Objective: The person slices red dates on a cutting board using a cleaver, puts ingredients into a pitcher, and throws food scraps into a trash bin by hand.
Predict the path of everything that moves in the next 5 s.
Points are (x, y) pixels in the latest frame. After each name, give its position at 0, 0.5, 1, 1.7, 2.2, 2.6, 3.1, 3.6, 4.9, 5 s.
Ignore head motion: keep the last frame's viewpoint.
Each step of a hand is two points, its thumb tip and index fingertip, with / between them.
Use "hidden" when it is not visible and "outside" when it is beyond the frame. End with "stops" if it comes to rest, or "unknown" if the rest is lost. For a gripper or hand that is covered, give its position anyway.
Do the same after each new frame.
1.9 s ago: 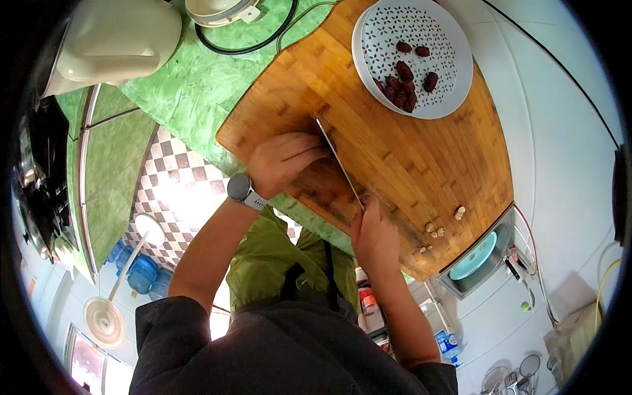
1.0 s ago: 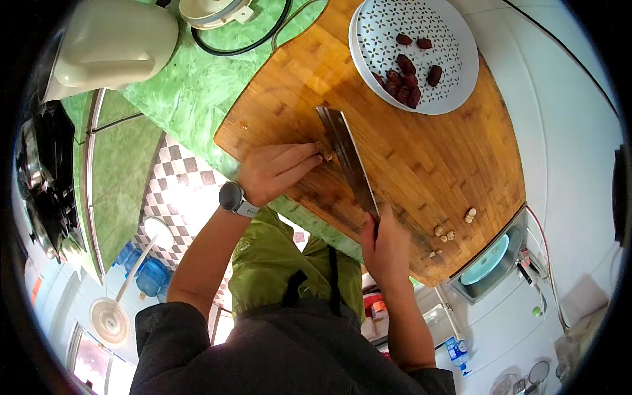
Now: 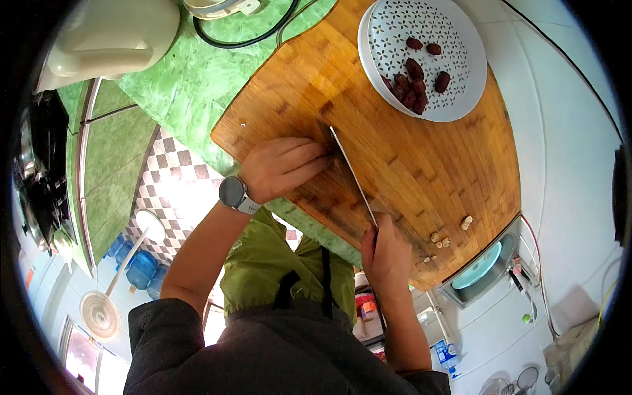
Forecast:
steel cleaver: (353, 174) (337, 170) (344, 155) (347, 160) (346, 162) (340, 159) (335, 152) (336, 150) (336, 158) (338, 158)
red date: (333, 152) (332, 149) (330, 151) (326, 155) (326, 157) (325, 156) (332, 150) hidden (323, 147) (322, 144)
left hand: (304, 174)/(324, 158) (301, 173)/(322, 157) (301, 173)/(322, 158) (302, 176)/(318, 159) (298, 178)/(315, 159) (299, 177)/(317, 158) (298, 175)/(320, 156) (292, 176)/(314, 158) (314, 147)/(309, 140) (312, 145)/(303, 139)
right hand: (366, 229)/(372, 222) (366, 228)/(372, 220) (362, 211)/(374, 207) (366, 220)/(375, 217) (364, 221)/(373, 218) (363, 220)/(372, 215) (360, 209)/(371, 203) (360, 206)/(371, 200) (342, 221)/(351, 221) (345, 220)/(354, 221)

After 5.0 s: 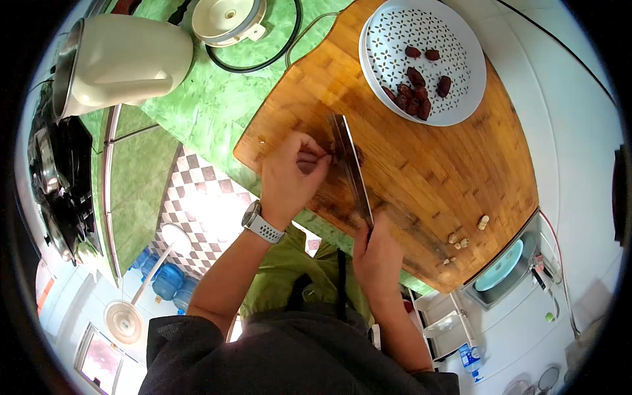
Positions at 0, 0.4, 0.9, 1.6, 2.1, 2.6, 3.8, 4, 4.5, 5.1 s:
steel cleaver: (352, 167) (351, 167) (348, 167) (345, 161) (401, 176) (392, 190) (383, 219) (371, 226) (349, 211) (409, 198)
red date: (335, 155) (334, 152) (334, 151) (354, 156) (350, 157) (358, 162) (379, 178) (373, 183) (273, 103) hidden
left hand: (326, 157)/(317, 152) (330, 157)/(316, 156) (327, 158)/(316, 157) (323, 157)/(317, 147) (353, 171)/(346, 145) (352, 171)/(362, 152) (382, 199)/(388, 193) (372, 198)/(378, 191) (287, 158)/(306, 128) unknown
right hand: (361, 225)/(369, 225) (361, 225)/(369, 224) (357, 223)/(366, 222) (353, 215)/(364, 216) (396, 233)/(400, 228) (414, 243)/(422, 240) (434, 248)/(438, 240) (428, 252)/(432, 246) (424, 253)/(427, 248) (452, 257)/(457, 257)

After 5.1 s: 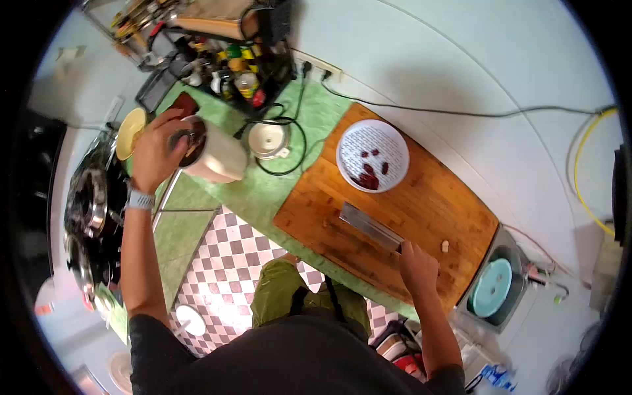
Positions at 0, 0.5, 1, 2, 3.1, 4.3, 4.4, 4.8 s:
steel cleaver: (370, 226) (399, 252) (415, 263) (364, 228) (363, 223) (365, 225) (366, 225) (365, 220)
left hand: (181, 140)/(185, 127) (375, 183)/(381, 177) (383, 180)/(387, 173) (344, 227)/(349, 221) (350, 226)/(353, 220) stops
right hand: (407, 254)/(409, 253) (410, 285)/(414, 280) (417, 289)/(421, 292) (373, 260)/(375, 247) (374, 253)/(377, 249) (375, 257)/(377, 250) (375, 257)/(377, 251) (378, 250)/(380, 248)

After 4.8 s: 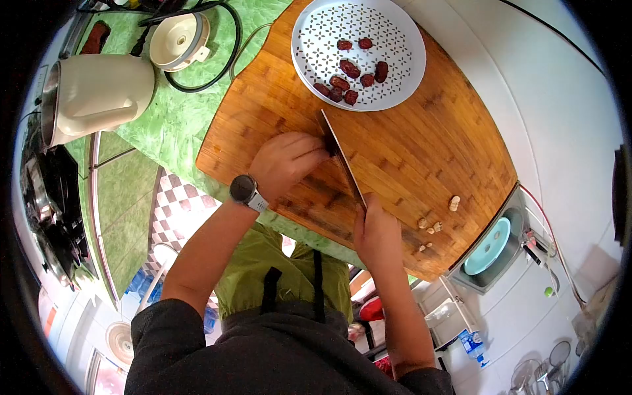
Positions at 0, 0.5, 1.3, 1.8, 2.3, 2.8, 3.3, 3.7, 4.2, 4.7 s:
steel cleaver: (342, 157) (338, 152) (341, 156) (333, 157) (323, 149) (325, 142) (330, 141) (331, 149) (318, 155) (336, 141)
red date: (330, 145) (331, 144) (318, 144) (318, 145) (311, 138) stops
left hand: (311, 164)/(321, 155) (310, 167)/(324, 153) (301, 165)/(314, 153) (299, 165)/(313, 151) (296, 164)/(308, 146) (291, 157)/(303, 144) (290, 155)/(303, 144) (291, 158)/(301, 147) (291, 161)/(299, 151) (288, 149)/(295, 139)
right hand: (359, 211)/(364, 206) (356, 204)/(365, 202) (354, 209)/(359, 205) (347, 210)/(350, 205) (337, 205)/(347, 204) (346, 195)/(356, 192) (344, 197)/(351, 190) (347, 202)/(355, 204) (338, 208)/(346, 208) (348, 196)/(358, 195)

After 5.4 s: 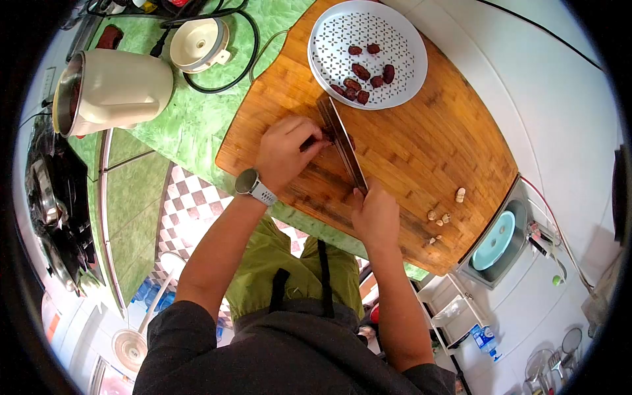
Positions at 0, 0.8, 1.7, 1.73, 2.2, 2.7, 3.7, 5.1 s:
steel cleaver: (343, 141) (343, 143) (336, 160) (334, 161) (332, 163) (329, 156) (347, 165) (384, 230)
red date: (325, 137) (324, 144) (314, 146) (314, 145) (315, 146) (314, 146) (351, 144) (349, 154)
left hand: (322, 146)/(317, 132) (312, 148)/(315, 140) (298, 158)/(306, 147) (298, 158)/(306, 147) (296, 159)/(305, 149) (294, 160)/(302, 151) (288, 125)/(292, 113) (342, 159)/(355, 147)
right hand: (359, 192)/(365, 187) (357, 192)/(364, 188) (355, 207)/(359, 201) (354, 207)/(358, 201) (357, 209)/(361, 202) (359, 203)/(366, 197) (382, 216)/(387, 204) (415, 262)/(417, 251)

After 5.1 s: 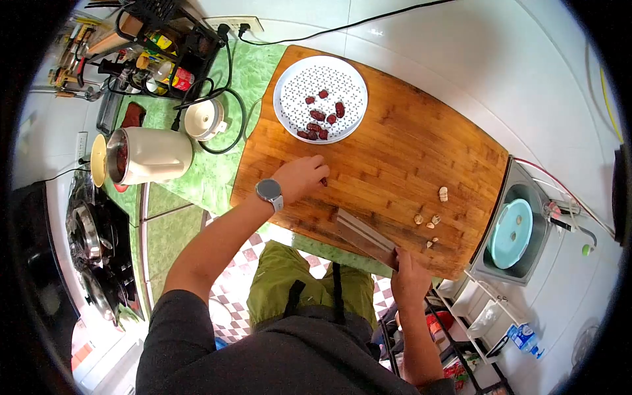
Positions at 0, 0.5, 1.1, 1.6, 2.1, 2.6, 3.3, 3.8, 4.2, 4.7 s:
steel cleaver: (365, 237) (384, 235) (381, 221) (373, 223) (388, 218) (411, 226) (344, 184) (335, 183) (336, 185) (333, 181)
red date: (323, 181) (321, 178) (112, 138) hidden hidden hidden hidden hidden hidden hidden
red date: (317, 116) (317, 116) (317, 116) (317, 116) (317, 116) (316, 114) (307, 177) (313, 172) stops
left hand: (318, 185)/(325, 174) (315, 181)/(319, 175) (115, 145)/(112, 137) (107, 159)/(106, 145) (303, 120)/(310, 108) (311, 123)/(316, 116) (297, 183)/(297, 174) (306, 189)/(310, 178) stops
right hand: (401, 262)/(400, 251) (407, 270)/(410, 256) (398, 259)/(402, 247) (386, 258)/(389, 246) (394, 257)/(399, 250) (407, 266)/(412, 264) (359, 224)/(362, 216) (350, 216)/(352, 209) stops

